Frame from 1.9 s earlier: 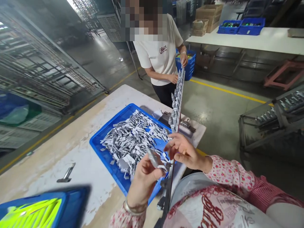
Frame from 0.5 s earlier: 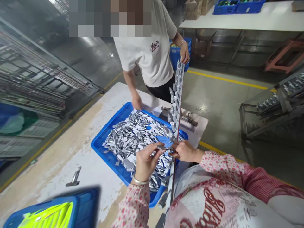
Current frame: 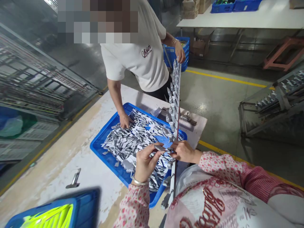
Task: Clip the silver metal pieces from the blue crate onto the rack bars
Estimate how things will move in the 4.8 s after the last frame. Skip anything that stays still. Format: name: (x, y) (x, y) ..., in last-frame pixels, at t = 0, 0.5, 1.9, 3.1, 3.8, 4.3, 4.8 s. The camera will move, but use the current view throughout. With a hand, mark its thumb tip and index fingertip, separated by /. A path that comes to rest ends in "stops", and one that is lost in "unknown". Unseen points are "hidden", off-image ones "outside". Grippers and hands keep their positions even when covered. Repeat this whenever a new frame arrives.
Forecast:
long metal rack bar with clips: (175, 130) (176, 131) (175, 138) (178, 153) (178, 153) (177, 138) (177, 134)
silver metal piece: (161, 148) (167, 150) hidden hidden hidden hidden hidden
silver metal piece: hidden hidden hidden (186, 214) (159, 186) (159, 159) (167, 159)
left hand: (163, 151)/(163, 147) (163, 151)/(168, 147) (156, 150)/(154, 149) outside/(172, 223) (170, 193)/(168, 194) (165, 163)/(158, 151) (168, 162)/(166, 153)
right hand: (169, 154)/(172, 152) (168, 155)/(171, 151) (177, 153)/(177, 149) (191, 210)/(183, 198) (169, 211)/(173, 197) (170, 167)/(173, 158) (170, 164)/(173, 160)

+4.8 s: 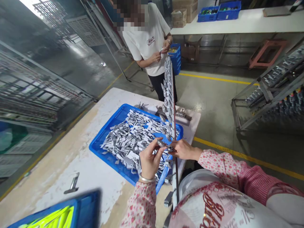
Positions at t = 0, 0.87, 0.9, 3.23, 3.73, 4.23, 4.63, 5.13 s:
long metal rack bar with clips: (172, 127) (172, 126) (173, 126) (166, 114) (166, 114) (166, 114) (166, 114) (169, 127)
silver metal piece: (163, 145) (170, 147) (170, 147) hidden hidden hidden hidden hidden
silver metal piece: hidden hidden hidden hidden hidden (153, 227) (139, 198) (132, 168)
left hand: (165, 148)/(163, 140) (168, 149)/(170, 143) (168, 149)/(171, 143) unknown

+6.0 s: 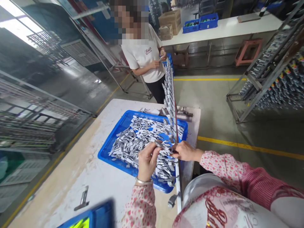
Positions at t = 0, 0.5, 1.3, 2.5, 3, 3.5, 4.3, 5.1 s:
long metal rack bar with clips: (174, 127) (175, 125) (176, 125) hidden hidden (165, 143) (177, 132) (177, 128)
silver metal piece: (161, 145) (172, 147) hidden hidden hidden hidden hidden hidden
silver metal piece: hidden hidden hidden hidden hidden (172, 185) (159, 162) (177, 156)
left hand: (161, 148)/(163, 145) (171, 149)/(173, 146) (159, 160)/(160, 156) unknown
right hand: (171, 155)/(173, 153) (174, 159)/(177, 153) (177, 157)/(182, 154) unknown

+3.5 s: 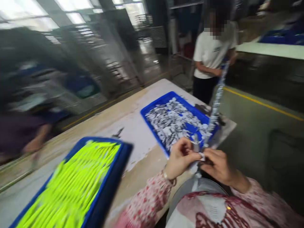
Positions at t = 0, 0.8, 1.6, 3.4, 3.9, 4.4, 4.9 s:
long metal rack bar with clips: (211, 124) (218, 124) (215, 123) hidden hidden (204, 125) (212, 126)
silver metal piece: (201, 156) (193, 136) (203, 144) hidden hidden hidden hidden
silver metal piece: hidden hidden hidden hidden hidden (190, 160) (182, 143)
left hand: (207, 158)/(192, 151) (197, 142)/(196, 135) (207, 146)/(208, 141) unknown

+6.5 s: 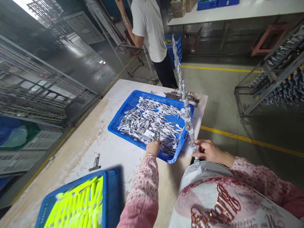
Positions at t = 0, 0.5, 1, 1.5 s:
silver metal piece: hidden (197, 183) (189, 165) (178, 162)
left hand: (162, 144)/(161, 144) (192, 194)/(186, 196) (185, 166)/(191, 157) (185, 165)/(184, 160)
right hand: (193, 155)/(191, 146) (203, 189)/(191, 181) (192, 172)/(189, 168) (192, 174)/(191, 159)

